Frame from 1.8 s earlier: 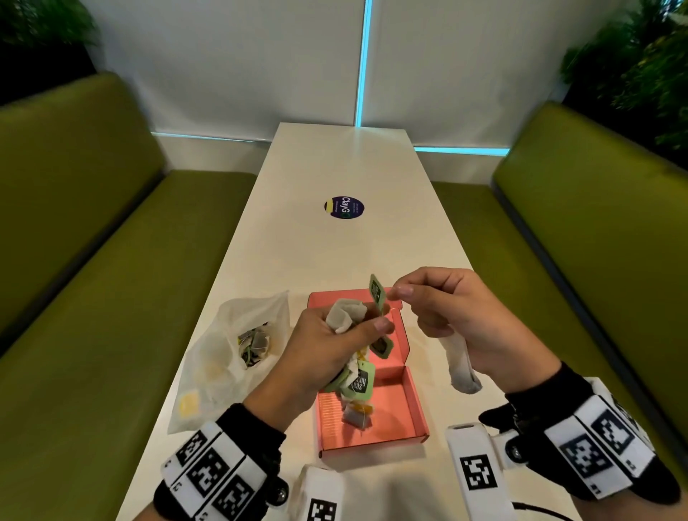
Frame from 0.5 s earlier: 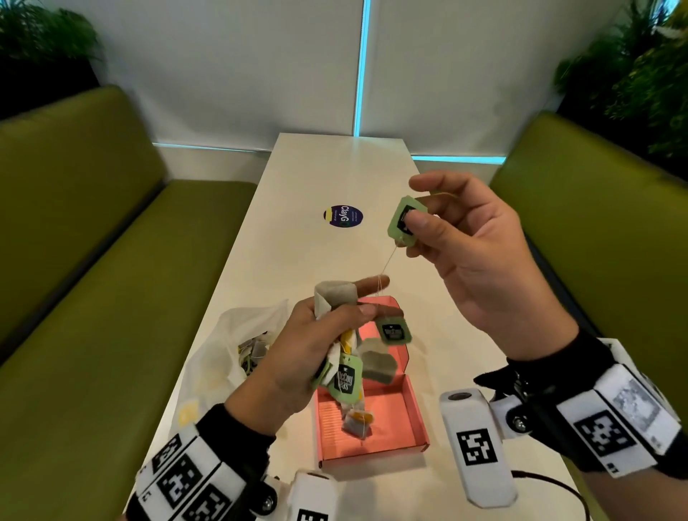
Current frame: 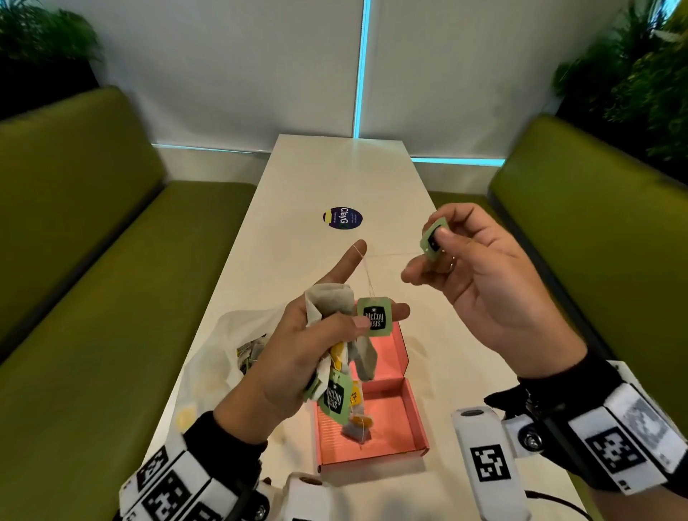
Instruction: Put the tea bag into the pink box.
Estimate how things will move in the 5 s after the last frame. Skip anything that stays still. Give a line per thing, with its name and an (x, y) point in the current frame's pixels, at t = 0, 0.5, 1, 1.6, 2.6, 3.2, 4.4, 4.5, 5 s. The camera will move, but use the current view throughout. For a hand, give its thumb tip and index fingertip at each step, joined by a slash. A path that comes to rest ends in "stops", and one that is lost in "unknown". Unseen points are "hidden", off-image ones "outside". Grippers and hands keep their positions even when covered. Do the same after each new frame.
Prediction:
tea bag with green tag: (433, 238) (456, 227) (458, 230) (457, 222) (457, 232) (475, 227) (369, 346) (371, 344) (422, 280)
bunch of tangled tea bags: (334, 346) (331, 345) (331, 347) (332, 356) (338, 339) (352, 348) (306, 336) (307, 336) (303, 330)
left hand: (375, 324)/(393, 294) (379, 334)/(370, 350) (364, 330)/(380, 310) (355, 331)/(388, 245) (365, 323)/(366, 231) (373, 335)/(382, 242) (335, 332)/(375, 274) (336, 329)/(379, 282) (333, 328)/(368, 262)
right hand: (434, 232)/(432, 224) (455, 222)/(458, 207) (468, 230)/(466, 214) (463, 219)/(466, 207) (457, 225)/(462, 215) (476, 220)/(485, 209) (358, 359)/(361, 350) (356, 358)/(357, 349) (408, 295)/(395, 282)

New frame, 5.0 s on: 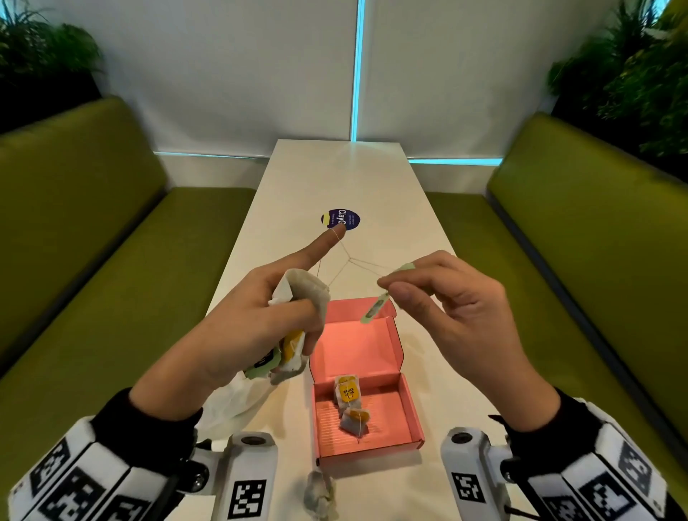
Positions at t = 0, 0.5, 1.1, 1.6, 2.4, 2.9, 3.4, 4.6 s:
tea bag with green tag: (402, 272) (427, 284) (430, 274) (422, 266) (435, 251) (445, 236) (431, 240) (434, 225)
bunch of tangled tea bags: (292, 322) (298, 327) (295, 332) (308, 349) (324, 357) (341, 340) (337, 326) (338, 316)
left hand: (321, 320)/(354, 257) (323, 322)/(359, 234) (323, 333)/(367, 228) (329, 346)/(364, 229) (355, 355)/(342, 228) (388, 330)/(352, 212) (393, 329)/(339, 192) (388, 309)/(324, 202)
right hand: (388, 286)/(377, 274) (388, 297)/(402, 294) (404, 286)/(408, 284) (399, 272)/(397, 272) (419, 246)/(419, 250) (428, 232)/(431, 238) (405, 248)/(409, 248) (415, 226)/(415, 230)

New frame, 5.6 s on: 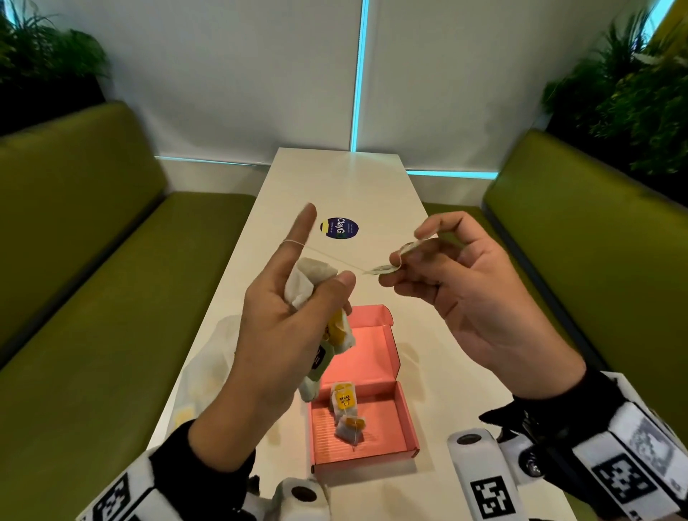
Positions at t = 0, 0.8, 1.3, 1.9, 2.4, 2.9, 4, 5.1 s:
tea bag with green tag: (414, 247) (363, 356) (388, 343) (387, 302) (369, 323) (368, 329) (384, 322) (382, 317)
bunch of tangled tea bags: (323, 317) (315, 325) (321, 336) (328, 341) (322, 330) (328, 332) (331, 349) (322, 327)
left hand: (350, 274)/(341, 224) (349, 269)/(372, 272) (354, 276)/(376, 282) (374, 313)/(377, 307) (364, 292)/(364, 310) (370, 308)/(364, 327) (390, 334)/(384, 326) (373, 307)/(369, 297)
right hand: (401, 258)/(418, 239) (352, 327)/(345, 329) (386, 323)/(389, 323) (393, 282)/(405, 289) (387, 308)/(385, 316) (386, 318)/(383, 321) (385, 303)/(394, 312) (382, 323)/(390, 307)

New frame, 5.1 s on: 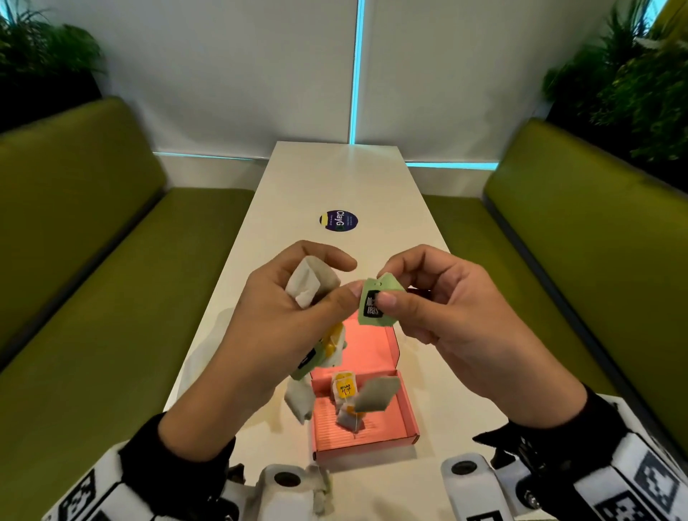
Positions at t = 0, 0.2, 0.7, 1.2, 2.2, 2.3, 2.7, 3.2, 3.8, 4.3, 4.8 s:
tea bag with green tag: (377, 301) (375, 305) (376, 293) (399, 267) (472, 172) (475, 169) (442, 226) (427, 101) (466, 87) (435, 252) (426, 237)
bunch of tangled tea bags: (317, 312) (321, 327) (337, 348) (337, 299) (306, 244) (305, 242) (300, 253) (296, 305) (334, 307) (303, 294) (293, 291)
tea bag with yellow tag: hidden hidden (354, 354) (382, 378) (365, 481) stops
left hand: (367, 290)/(364, 281) (377, 300)/(376, 315) (378, 297)/(366, 336) (406, 266)/(402, 272) (354, 190)/(370, 215) (354, 185)/(369, 210) (350, 213)/(369, 229) (370, 320)/(361, 277) (393, 335)/(388, 305) (365, 279)/(367, 279) (333, 271)/(330, 268)
right hand: (377, 306)/(385, 290) (368, 308)/(383, 290) (391, 294)/(380, 291) (380, 239)/(407, 250) (489, 125)/(481, 160) (491, 120)/(486, 154) (446, 191)/(452, 207) (465, 25)/(437, 73) (471, 73)/(478, 34) (420, 258)/(424, 251) (416, 234)/(426, 225)

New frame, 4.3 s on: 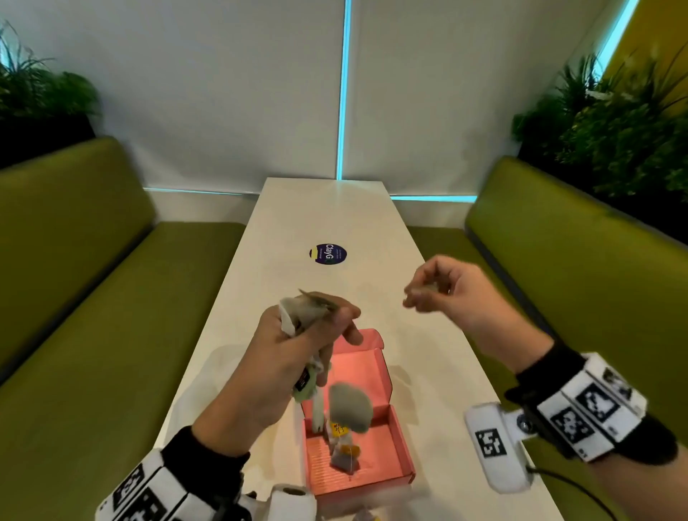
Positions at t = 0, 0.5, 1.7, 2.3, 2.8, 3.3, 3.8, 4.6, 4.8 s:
tea bag with green tag: (423, 290) (413, 278) (456, 147) (389, 370) (388, 386) (372, 342) (396, 306) (385, 337) (397, 324)
bunch of tangled tea bags: (302, 338) (289, 332) (365, 322) (310, 304) (292, 308) (305, 313) (341, 346) (367, 392) (330, 365)
left hand: (360, 323)/(361, 322) (327, 311)/(325, 309) (411, 309)/(406, 317) (349, 278)/(344, 286) (322, 282)/(318, 292) (343, 291)/(340, 302) (388, 335)/(380, 337) (392, 373)/(396, 362) (385, 360)/(363, 350)
right hand: (408, 295)/(412, 289) (404, 274)/(413, 267) (443, 131)/(463, 118) (385, 363)/(395, 356) (389, 430)/(369, 381) (372, 354)/(365, 350) (401, 310)/(408, 317) (378, 339)/(393, 360) (391, 327)/(396, 344)

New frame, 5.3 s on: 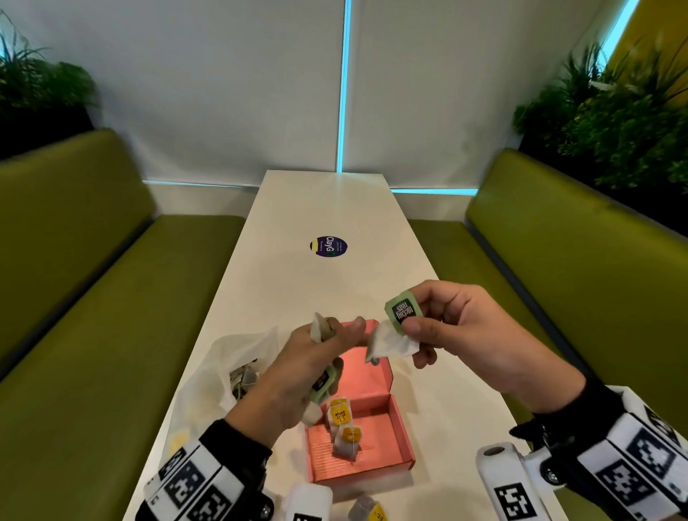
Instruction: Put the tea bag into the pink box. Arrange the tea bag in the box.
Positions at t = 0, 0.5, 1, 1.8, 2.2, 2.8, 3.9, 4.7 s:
tea bag with green tag: (400, 321) (383, 343) (378, 343) (385, 338) (392, 336) (390, 339) (352, 361) (319, 409)
bunch of tangled tea bags: (321, 360) (325, 350) (322, 347) (324, 349) (339, 349) (346, 352) (308, 367) (166, 396)
left hand: (365, 315)/(366, 349) (363, 341)/(339, 349) (363, 322)/(339, 339) (364, 346)/(339, 362) (377, 345)/(358, 354) (380, 346)/(365, 352) (346, 377)/(315, 382) (234, 389)/(199, 405)
right hand: (401, 325)/(392, 315) (387, 337)/(371, 320) (384, 348)/(380, 324) (382, 335)/(380, 327) (384, 334)/(388, 328) (380, 334)/(387, 331) (349, 365)/(355, 350) (318, 396)/(318, 393)

